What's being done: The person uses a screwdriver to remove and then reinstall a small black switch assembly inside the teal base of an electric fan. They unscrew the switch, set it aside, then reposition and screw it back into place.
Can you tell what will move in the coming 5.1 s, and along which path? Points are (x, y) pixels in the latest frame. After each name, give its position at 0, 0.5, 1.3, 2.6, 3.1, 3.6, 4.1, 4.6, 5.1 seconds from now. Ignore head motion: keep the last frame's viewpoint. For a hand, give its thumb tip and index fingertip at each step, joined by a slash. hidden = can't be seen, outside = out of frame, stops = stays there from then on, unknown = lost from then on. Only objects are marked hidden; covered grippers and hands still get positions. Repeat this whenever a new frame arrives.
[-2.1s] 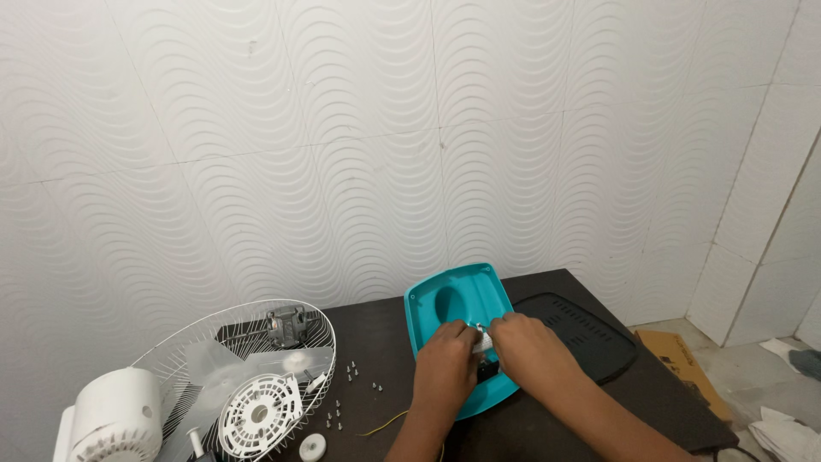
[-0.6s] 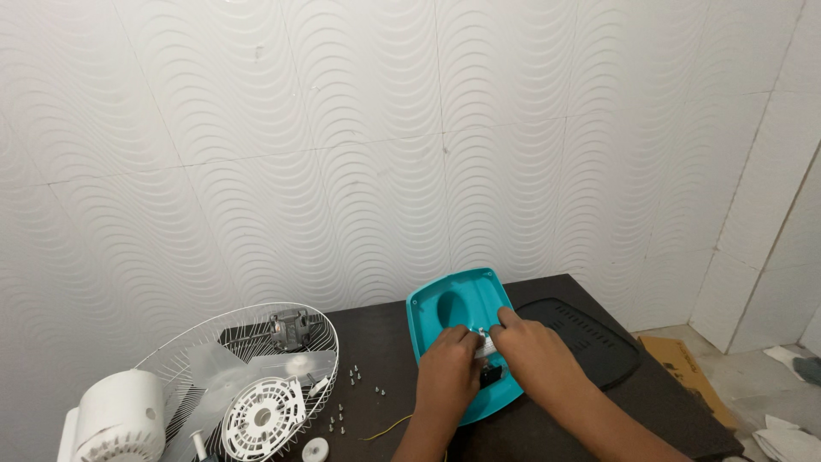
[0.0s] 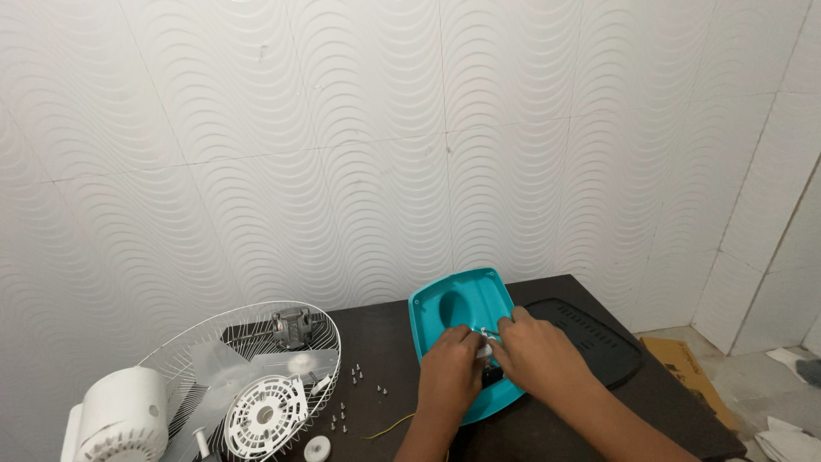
white capacitor with wires: (485, 349) (483, 350) (487, 348) (525, 410) (524, 414) (522, 411) (522, 414) (528, 421) (526, 421)
green-handled screwdriver: (494, 338) (493, 338) (501, 338) (546, 388) (547, 387) (544, 385) (545, 390) (557, 388) (545, 397)
left hand: (485, 363)/(481, 346) (483, 363)/(480, 348) (480, 362)/(481, 345) (516, 424)/(520, 402) (518, 426)/(522, 401) (520, 424)/(523, 397) (514, 422)/(519, 404) (534, 433)/(524, 407) (520, 416)/(513, 415)
right hand: (500, 344)/(513, 345) (495, 345)/(510, 345) (505, 349)/(507, 338) (524, 396)/(517, 389) (527, 396)/(520, 396) (533, 394)/(521, 398) (527, 403)/(521, 403) (538, 397)/(533, 388) (526, 410)/(523, 401)

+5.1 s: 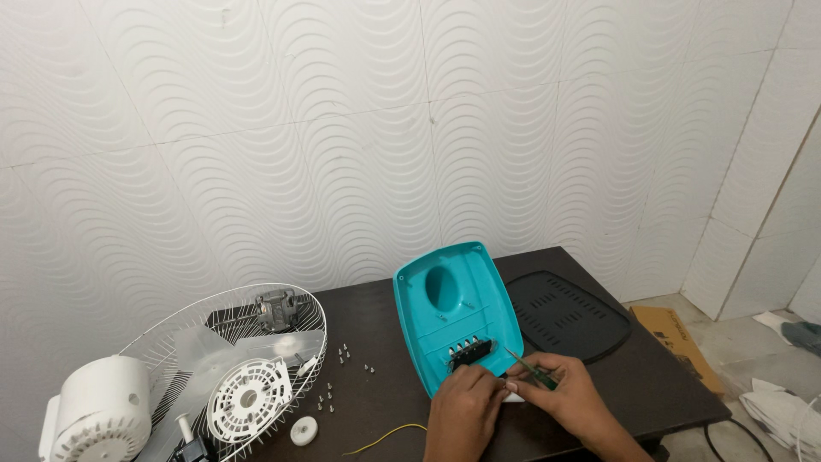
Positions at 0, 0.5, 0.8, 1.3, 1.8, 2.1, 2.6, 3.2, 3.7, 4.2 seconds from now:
small silver screw: hidden hidden (501, 380) (395, 354) (365, 369) (365, 369) (366, 370) hidden hidden (364, 368)
left hand: (506, 390)/(499, 390) (508, 391)/(501, 391) (501, 395)/(497, 390) (394, 366)/(392, 357) (380, 391)/(376, 379) (386, 393)/(384, 367) (374, 389)/(373, 383) (354, 371)/(361, 362) (378, 385)/(376, 371) (453, 448)/(446, 439)
right hand: (513, 384)/(510, 375) (513, 386)/(509, 375) (514, 384)/(508, 376) (519, 369)/(511, 371) (517, 370)/(509, 375) (517, 370)/(509, 375) (517, 371)/(509, 373) (518, 368)/(511, 371) (522, 364)/(510, 362) (513, 382)/(511, 368)

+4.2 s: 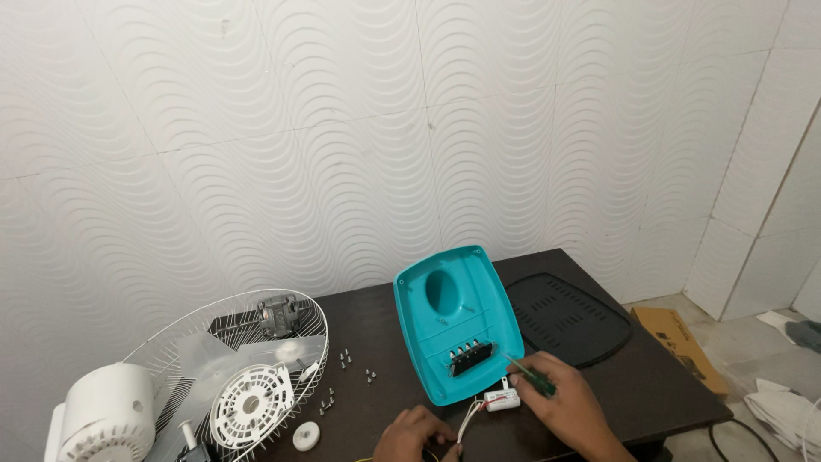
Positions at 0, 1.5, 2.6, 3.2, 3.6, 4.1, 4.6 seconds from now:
black push-button switch assembly: (471, 357) (463, 362) (530, 320) (462, 368) (469, 385) (464, 384) (460, 376)
white capacitor with wires: (502, 399) (581, 332) stops
left hand: (456, 452)/(449, 443) (437, 365)/(421, 342) (426, 365)/(410, 348) (402, 353)/(399, 336) (403, 349)/(399, 335) (405, 336)/(405, 327) (413, 351)/(420, 343)
right hand: (514, 385)/(512, 372) (472, 384)/(466, 350) (527, 336)/(534, 314) (473, 378)/(465, 355) (463, 392)/(463, 352) (480, 370)/(477, 351) (471, 384)/(466, 368)

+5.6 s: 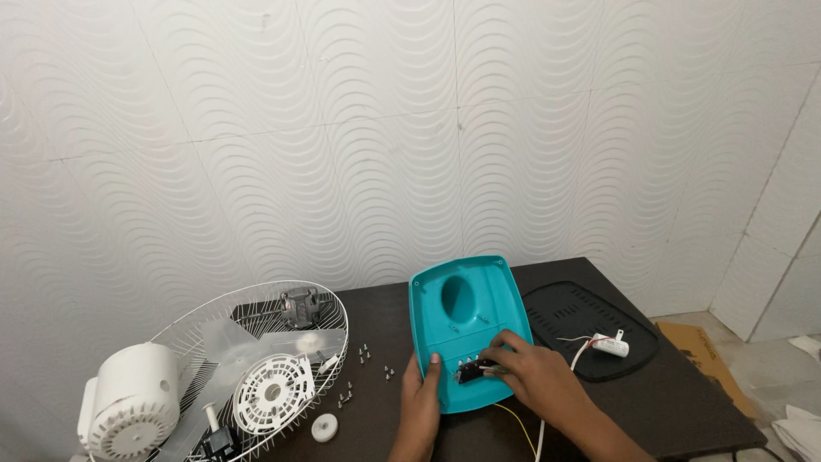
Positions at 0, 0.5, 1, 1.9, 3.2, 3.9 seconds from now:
left hand: (434, 353)/(442, 345) (469, 371)/(450, 346) (467, 375)/(436, 342) (476, 382)/(443, 340) (473, 392)/(456, 354) (487, 393)/(453, 340)
right hand: (490, 377)/(482, 357) (487, 376)/(480, 353) (506, 373)/(504, 344) (508, 374)/(504, 357) (487, 392)/(482, 370) (488, 393)/(483, 369)

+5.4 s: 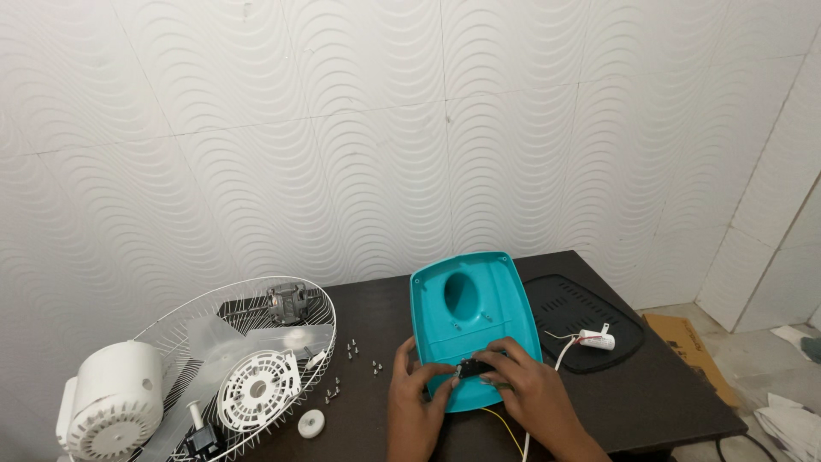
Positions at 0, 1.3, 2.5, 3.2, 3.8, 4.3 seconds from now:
teal fan base: (473, 331) (465, 332) (456, 334) (464, 335) (469, 334) (473, 334)
left hand: (456, 382)/(451, 369) (462, 386)/(445, 347) (460, 383)/(443, 364) (459, 385)/(451, 361) stops
right hand: (482, 380)/(474, 356) (518, 362)/(512, 339) (485, 376)/(485, 360) (468, 391)/(459, 361) (477, 379)/(472, 358) (480, 378)/(475, 356)

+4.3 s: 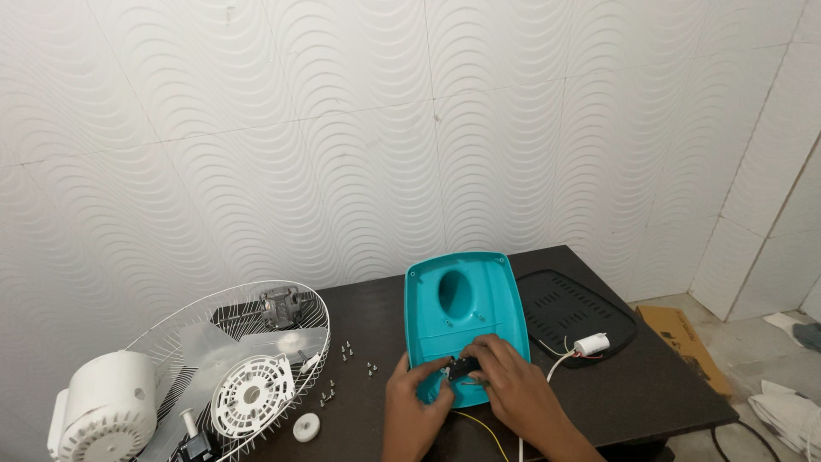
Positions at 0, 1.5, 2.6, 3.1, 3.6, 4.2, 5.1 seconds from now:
left hand: (445, 385)/(447, 360) (454, 389)/(451, 363) (453, 389)/(451, 370) (444, 382)/(442, 375) (451, 387)/(447, 371) (449, 383)/(444, 373) (436, 377)/(429, 355)
right hand: (474, 374)/(468, 352) (475, 384)/(468, 356) (470, 384)/(466, 358) (467, 382)/(465, 355) (471, 382)/(467, 359) (466, 386)/(463, 358) (483, 365)/(489, 340)

